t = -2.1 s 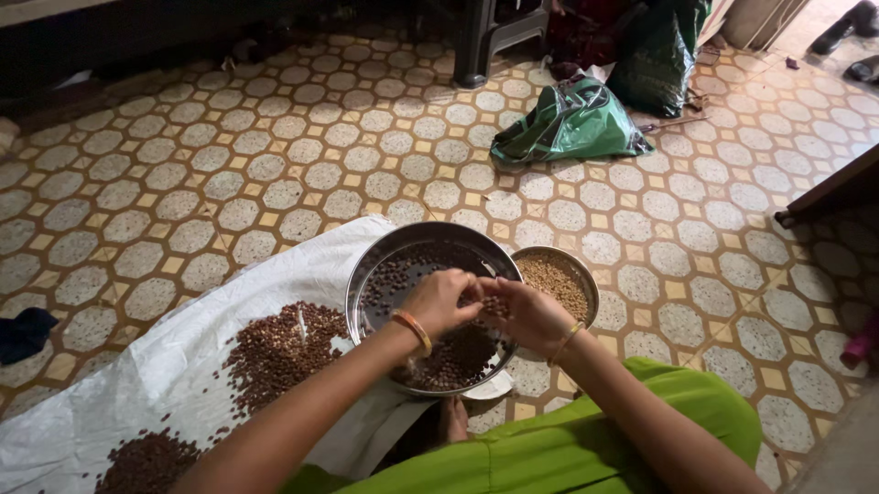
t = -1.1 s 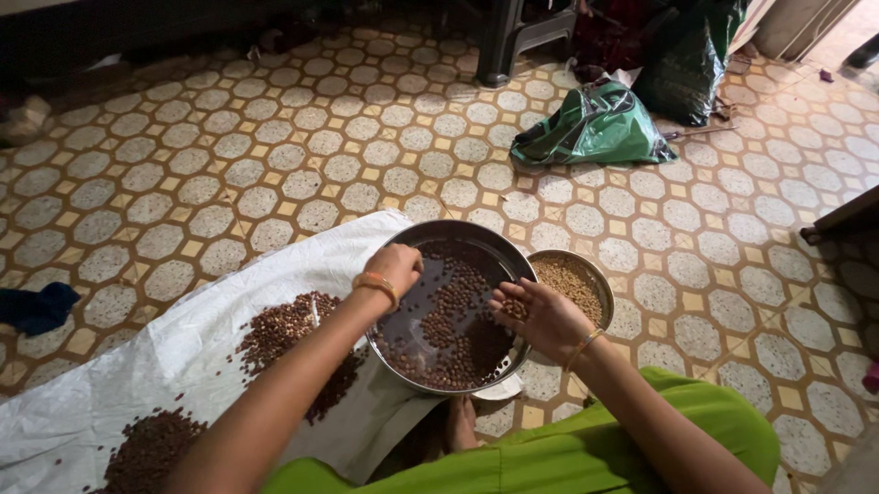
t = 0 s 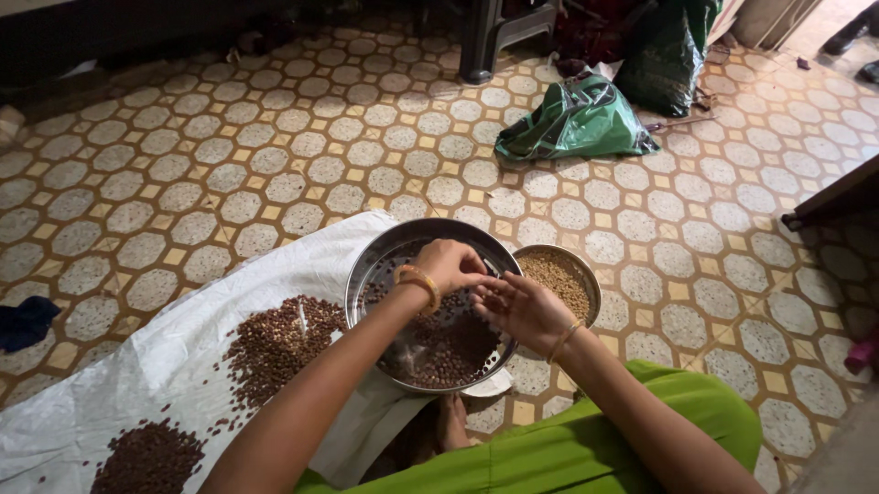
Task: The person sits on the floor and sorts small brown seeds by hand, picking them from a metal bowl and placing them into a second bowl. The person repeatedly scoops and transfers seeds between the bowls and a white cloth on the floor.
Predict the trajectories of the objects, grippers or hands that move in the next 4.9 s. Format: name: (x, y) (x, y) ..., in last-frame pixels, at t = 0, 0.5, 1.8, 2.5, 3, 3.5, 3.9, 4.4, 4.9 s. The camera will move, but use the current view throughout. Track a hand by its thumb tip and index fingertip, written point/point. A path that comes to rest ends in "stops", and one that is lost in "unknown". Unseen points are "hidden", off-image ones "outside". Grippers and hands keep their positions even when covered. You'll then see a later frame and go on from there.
handful of brown seeds: (500, 299) (507, 291) (495, 301) (487, 305) (487, 307) (484, 308) (482, 310) (500, 291) (504, 288)
left hand: (482, 280)/(477, 272) (451, 281)/(446, 276) (413, 307)/(415, 307) (438, 305)/(437, 298) (430, 314)/(425, 308) (428, 309)/(427, 307) (456, 298)/(454, 290) (432, 303)/(428, 296) (464, 315)/(459, 307)
right hand: (503, 269)/(481, 283) (521, 262)/(494, 268) (504, 271)/(478, 279) (492, 277)/(474, 287) (493, 281)/(473, 290) (490, 284)/(471, 294) (486, 285)/(470, 295) (507, 265)/(484, 272) (512, 264)/(487, 269)

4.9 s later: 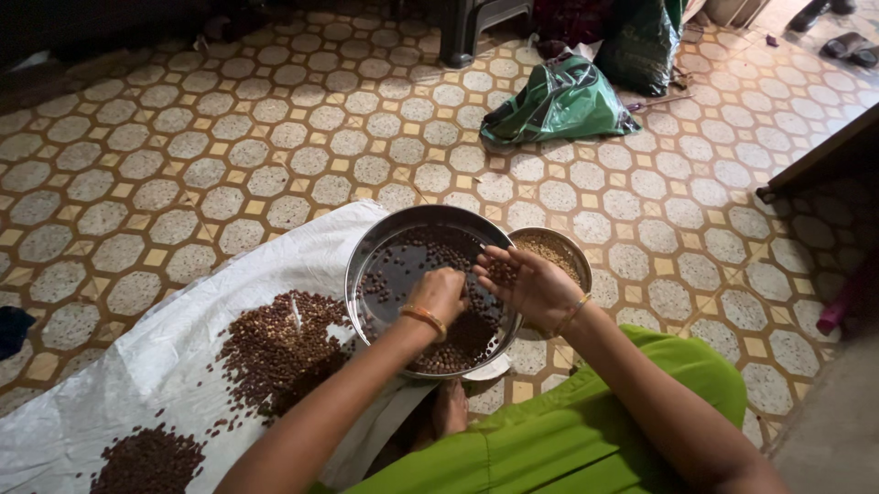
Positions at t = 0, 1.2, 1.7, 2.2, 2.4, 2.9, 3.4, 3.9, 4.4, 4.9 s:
left hand: (461, 301)/(455, 292) (446, 296)/(440, 291) (411, 274)/(412, 269) (421, 300)/(418, 297) (425, 304)/(422, 297) (441, 274)/(435, 273) (430, 299)/(422, 286) (425, 283)/(420, 274) (418, 281)/(419, 283) (436, 234)/(429, 218)
right hand: (509, 247)/(484, 253) (507, 250)/(485, 257) (507, 249)/(485, 257) (507, 252)/(484, 259) (506, 251)/(484, 258) (496, 257)/(476, 269) stops

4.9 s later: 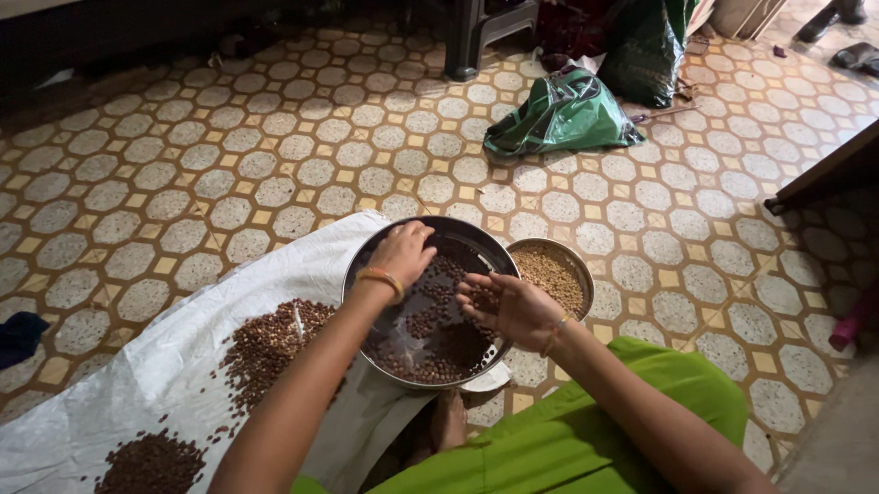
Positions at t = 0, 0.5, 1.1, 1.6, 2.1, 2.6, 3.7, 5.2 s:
handful of brown seeds: (485, 298) (501, 284) (511, 276) (509, 279) (502, 285) (498, 288) (494, 293) (492, 292)
left hand: (434, 250)/(428, 234) (421, 255)/(433, 243) (415, 251)/(425, 249) (430, 262)/(427, 257) (472, 263)/(469, 256) (425, 287)/(415, 279) (443, 284)/(441, 277) (433, 296)/(426, 284)
right hand: (490, 271)/(467, 278) (510, 258)/(485, 264) (523, 251)/(495, 255) (518, 255)/(491, 258) (509, 257)/(483, 266) (507, 262)/(482, 269) stops

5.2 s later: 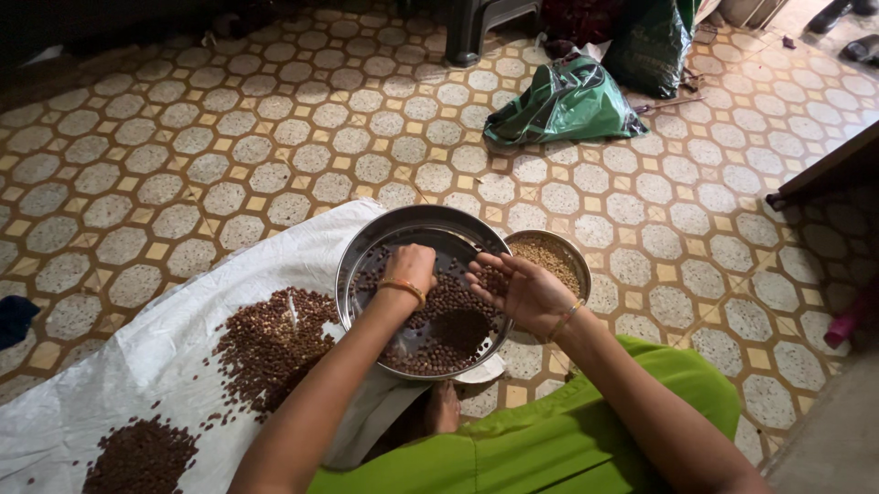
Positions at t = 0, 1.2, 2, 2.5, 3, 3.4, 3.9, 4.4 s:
handful of brown seeds: (492, 279) (493, 281) (497, 273) (496, 272) (497, 272) (497, 274) (499, 269) (503, 264)
left hand: (432, 281)/(425, 269) (462, 270)/(461, 256) (442, 276)/(439, 263) (443, 279)/(438, 264) (447, 277)/(445, 262) (473, 247)/(471, 244) (447, 291)/(442, 276) (459, 281)/(459, 271)

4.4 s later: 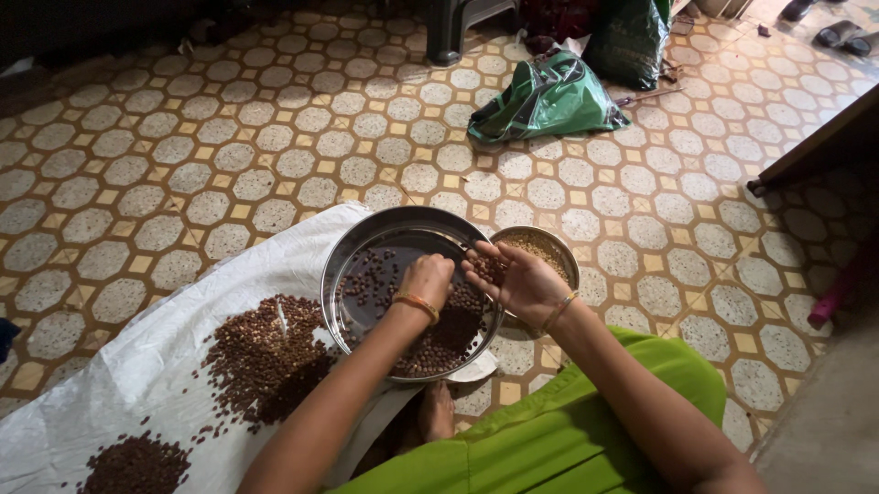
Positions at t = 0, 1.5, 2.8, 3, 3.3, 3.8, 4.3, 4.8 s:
round steel sieve: (411, 294) (411, 294) (411, 294) (411, 294) (411, 294) (414, 297) (375, 292) (407, 292)
left hand: (447, 285)/(446, 275) (450, 273)/(451, 277) (433, 270)/(434, 274) (459, 261)/(454, 254) (461, 251)/(458, 249) (359, 247)/(346, 248) (313, 230)/(305, 223) (343, 246)/(331, 247)
right hand: (500, 242)/(474, 248) (501, 243)/(479, 247) (499, 244)/(468, 248) (497, 247)/(465, 254) (497, 248)/(463, 258) (517, 228)/(485, 231) (509, 230)/(478, 244) (506, 227)/(487, 228)

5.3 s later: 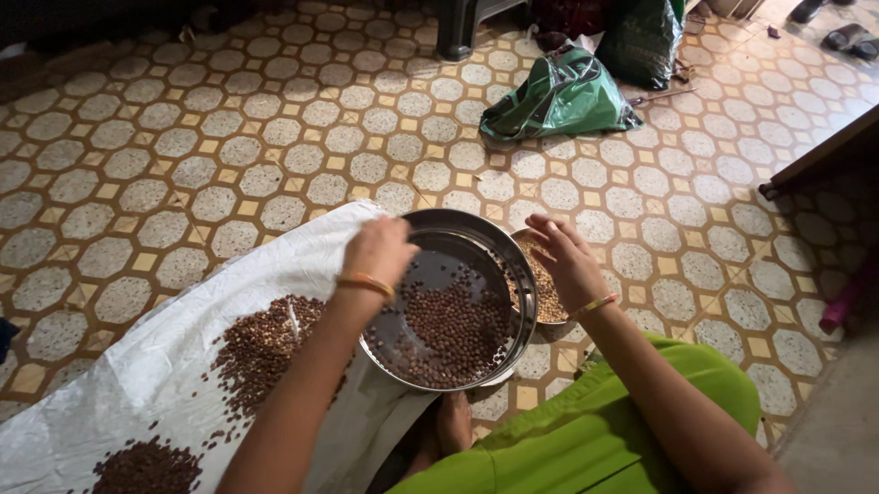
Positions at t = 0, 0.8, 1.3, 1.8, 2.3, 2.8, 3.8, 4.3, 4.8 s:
left hand: (417, 251)/(399, 246) (466, 329)/(462, 319) (406, 283)/(418, 277) (349, 298)/(358, 287) (354, 312)/(364, 301) (353, 314)/(361, 302) (356, 313)/(365, 301) (346, 313)/(354, 304) (338, 315)/(351, 300)
right hand: (552, 227)/(535, 220) (566, 222)/(547, 215) (475, 331)/(461, 324) (440, 336)/(425, 338) (433, 262)/(434, 259) (410, 280)/(414, 274) (399, 263)/(399, 253) (393, 272)/(387, 266) (369, 281)/(356, 268)

